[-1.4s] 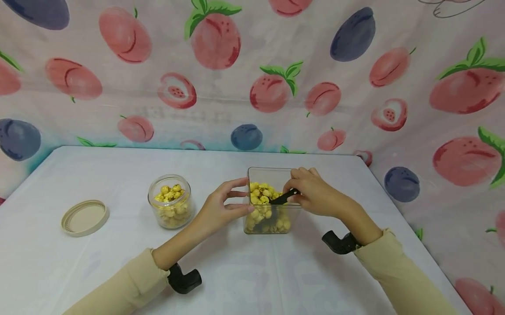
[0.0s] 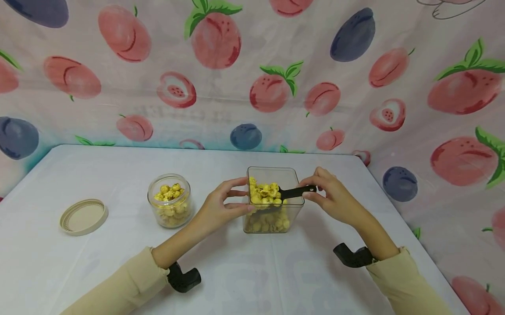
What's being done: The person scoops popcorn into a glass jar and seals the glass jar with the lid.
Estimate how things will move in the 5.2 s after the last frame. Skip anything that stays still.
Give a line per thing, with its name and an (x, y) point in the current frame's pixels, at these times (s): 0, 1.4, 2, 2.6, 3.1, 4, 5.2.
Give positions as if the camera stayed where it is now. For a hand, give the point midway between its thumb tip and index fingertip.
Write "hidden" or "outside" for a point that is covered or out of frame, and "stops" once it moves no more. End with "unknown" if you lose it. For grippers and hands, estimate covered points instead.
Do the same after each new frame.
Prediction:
black plastic scoop: (284, 194) (288, 191) (294, 187) (295, 182) (296, 177) (276, 169) (240, 167)
left hand: (252, 192) (252, 192) (253, 192) (252, 192) (252, 192) (218, 183) (156, 186)
right hand: (302, 192) (307, 191) (313, 187) (318, 183) (317, 178) (299, 169) (265, 166)

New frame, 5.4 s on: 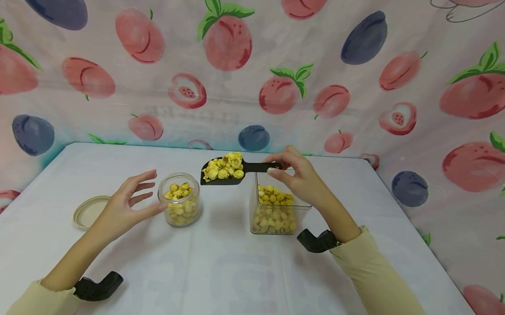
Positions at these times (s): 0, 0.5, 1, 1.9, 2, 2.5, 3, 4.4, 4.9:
black plastic scoop: (243, 168) (229, 171) (222, 171) (215, 173) (214, 173) (213, 169) (215, 163) (244, 160) (281, 160)
right hand: (268, 168) (254, 169) (245, 169) (235, 168) (235, 167) (233, 163) (233, 158) (269, 157) (306, 159)

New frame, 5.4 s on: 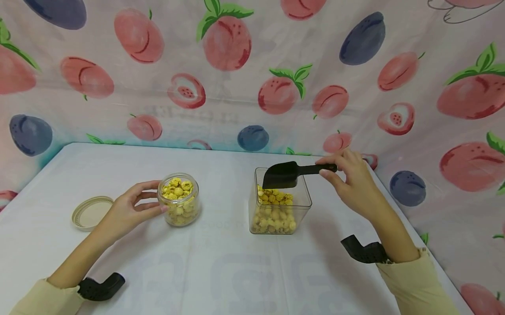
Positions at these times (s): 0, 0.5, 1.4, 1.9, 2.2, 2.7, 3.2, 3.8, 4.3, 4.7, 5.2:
black plastic scoop: (297, 172) (299, 188) (287, 197) stops
right hand: (317, 169) (315, 173) (303, 183) (304, 179) (301, 172) (271, 171) (218, 188) (190, 193) stops

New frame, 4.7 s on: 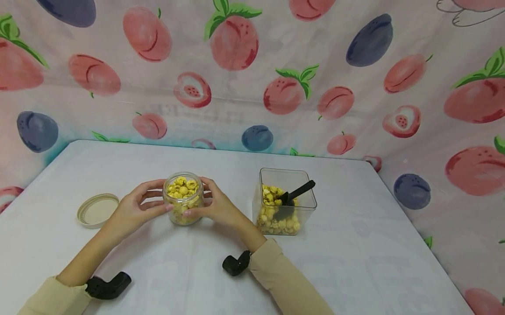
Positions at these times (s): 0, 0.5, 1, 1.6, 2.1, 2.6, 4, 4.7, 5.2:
beige round jar lid: (97, 210) (97, 210) (97, 210) (97, 210) (97, 210) (99, 210) (120, 196) (139, 193) (138, 186)
left hand: (172, 194) (172, 193) (162, 187) (136, 192) (114, 202) (102, 209) (120, 195) (140, 191) (143, 184)

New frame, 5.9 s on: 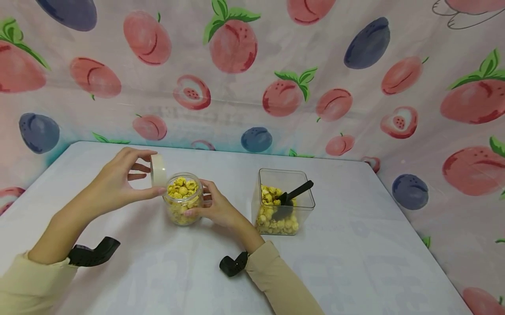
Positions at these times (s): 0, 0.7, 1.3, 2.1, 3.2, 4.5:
beige round jar lid: (159, 173) (179, 179) (183, 183) stops
left hand: (163, 173) (188, 177) (193, 182) (194, 182) (193, 183) (189, 181)

